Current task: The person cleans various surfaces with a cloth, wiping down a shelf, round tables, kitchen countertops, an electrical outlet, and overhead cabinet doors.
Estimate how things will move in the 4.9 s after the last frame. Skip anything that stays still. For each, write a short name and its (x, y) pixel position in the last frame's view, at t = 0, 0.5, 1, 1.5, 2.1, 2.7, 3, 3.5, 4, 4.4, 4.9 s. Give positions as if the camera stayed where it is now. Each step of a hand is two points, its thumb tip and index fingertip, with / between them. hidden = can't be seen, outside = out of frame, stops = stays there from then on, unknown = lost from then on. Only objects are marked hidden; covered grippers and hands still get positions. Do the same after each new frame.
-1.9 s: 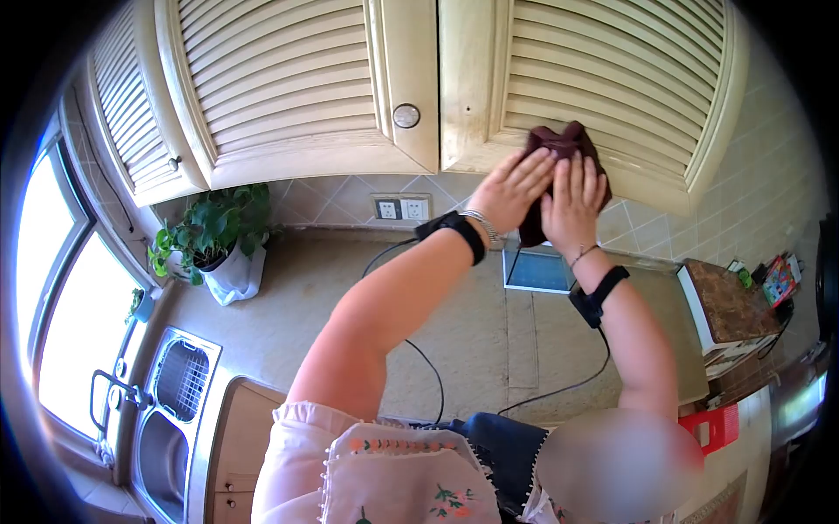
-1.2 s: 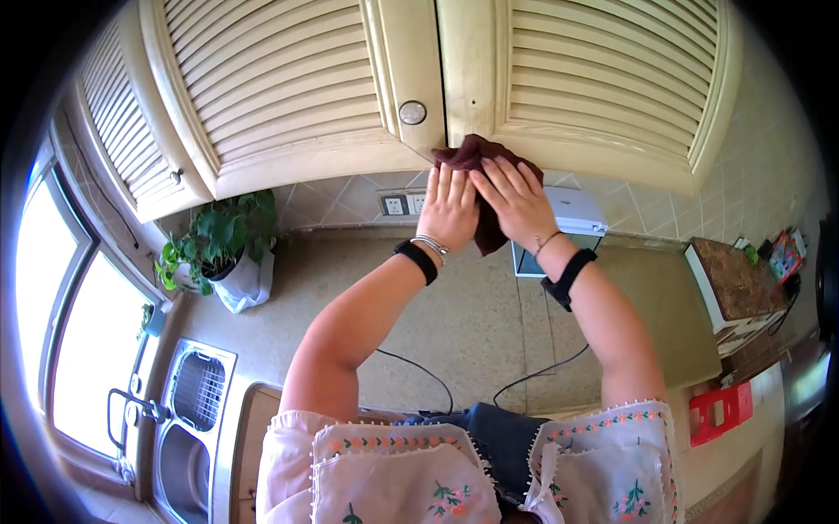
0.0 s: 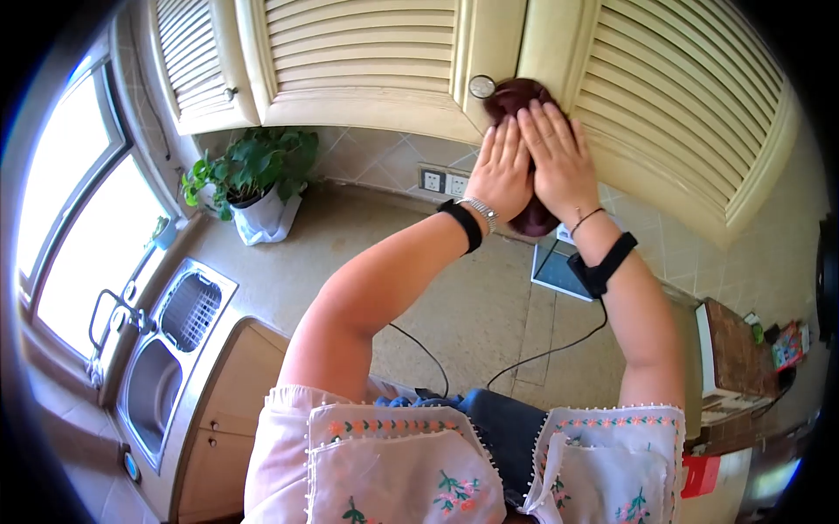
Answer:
dark maroon cleaning cloth: (527, 138) (534, 98) (527, 142) (542, 90) (528, 145) (543, 97) (532, 133) (528, 134) (549, 94) (534, 138) (597, 159)
left hand: (530, 168)/(522, 125) (536, 145)/(528, 97) (531, 175)/(524, 132) (542, 132)/(532, 84) (525, 179)/(522, 139) (544, 137)/(533, 90) (528, 170)/(523, 128) (541, 155)/(531, 111) (551, 131)/(538, 85) (521, 178)/(517, 136) (600, 188)/(608, 149)
right hand: (536, 149)/(525, 113) (539, 115)/(532, 79) (535, 149)/(524, 118) (545, 99)/(539, 66) (533, 163)/(524, 129) (542, 110)/(536, 75) (525, 149)/(516, 120) (545, 131)/(533, 95) (548, 98)/(541, 65) (519, 161)/(514, 129) (617, 179)/(621, 144)

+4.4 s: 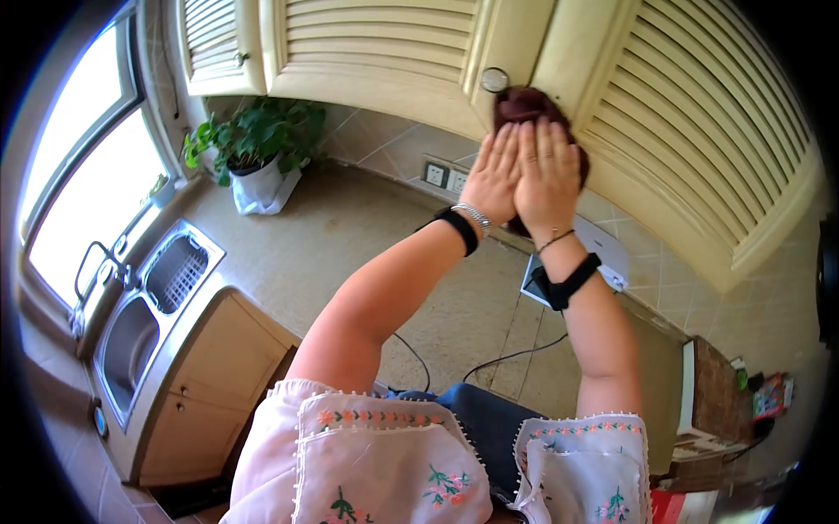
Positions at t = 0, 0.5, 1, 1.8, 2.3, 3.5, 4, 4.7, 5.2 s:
dark maroon cleaning cloth: (535, 141) (600, 172) (643, 198) (564, 168) (630, 203) (600, 145) (595, 147) (572, 128) (559, 138)
left hand: (517, 183)/(518, 138) (599, 203)/(613, 164) (589, 201)/(606, 180) (537, 177)/(554, 144) (606, 221)/(619, 187) (579, 177)/(592, 134) (564, 184)/(574, 142) (548, 153)/(555, 105) (540, 167)/(539, 117)
right hand: (516, 164)/(514, 129) (619, 197)/(628, 160) (606, 200)/(616, 173) (563, 187)/(565, 156) (636, 227)/(641, 202) (599, 185)/(617, 141) (577, 184)/(592, 139) (562, 141)/(571, 90) (543, 160)/(552, 114)

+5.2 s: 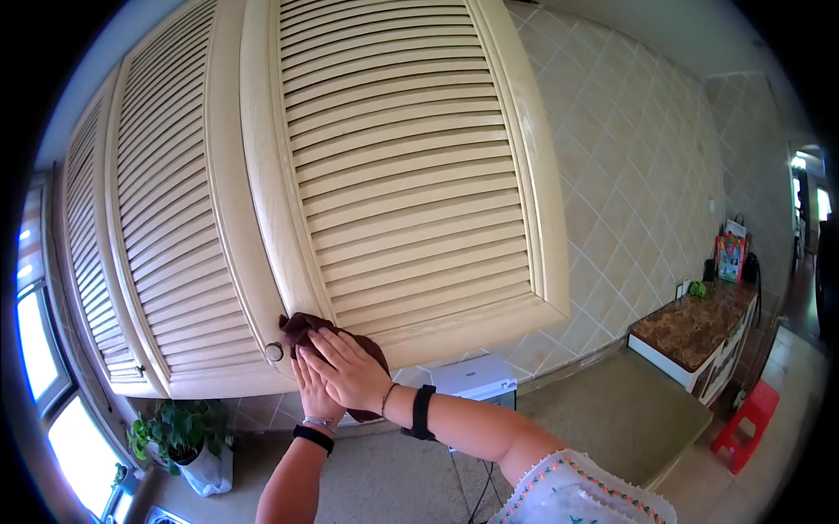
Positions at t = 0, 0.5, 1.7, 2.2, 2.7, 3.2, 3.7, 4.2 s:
dark maroon cleaning cloth: (333, 354) (338, 380) (345, 379) (376, 365) (347, 354) (330, 380) (410, 365) (339, 383)
left hand: (346, 375)/(321, 345) (353, 400)/(330, 374) (363, 393)/(338, 368) (384, 374)/(364, 345) (355, 375)/(333, 347) (355, 394)/(335, 370) (419, 384)/(404, 363) (342, 405)/(325, 384)
right hand: (323, 379)/(304, 350) (338, 403)/(318, 378) (341, 398)/(324, 380) (375, 374)/(354, 358) (337, 378)/(319, 359) (336, 394)/(313, 378) (412, 374)/(390, 365) (331, 398)/(308, 386)

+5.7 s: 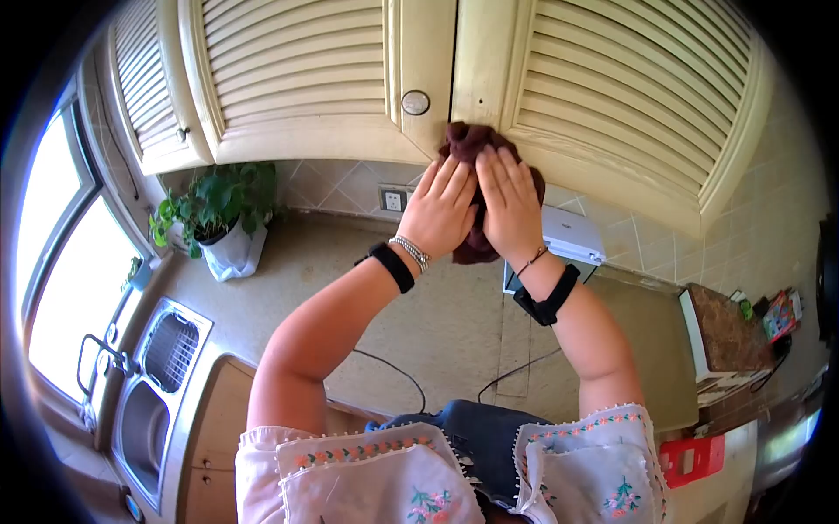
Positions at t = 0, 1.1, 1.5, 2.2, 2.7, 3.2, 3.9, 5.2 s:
dark maroon cleaning cloth: (485, 181) (507, 31) (492, 52) (495, 51) (444, 3) (432, 60) (466, 86) (474, 183)
left hand: (474, 210)/(471, 171) (514, 34)/outside (500, 106)/(483, 48) (511, 96)/(494, 40) (442, 30)/outside (443, 123)/(444, 80) (495, 157)/(493, 105) (476, 225)/(459, 184)
right hand: (488, 198)/(478, 162) outside (484, 43)/(488, 0) (468, 13)/outside outside (400, 54)/(404, 9) (440, 80)/(446, 37) (470, 186)/(469, 154)

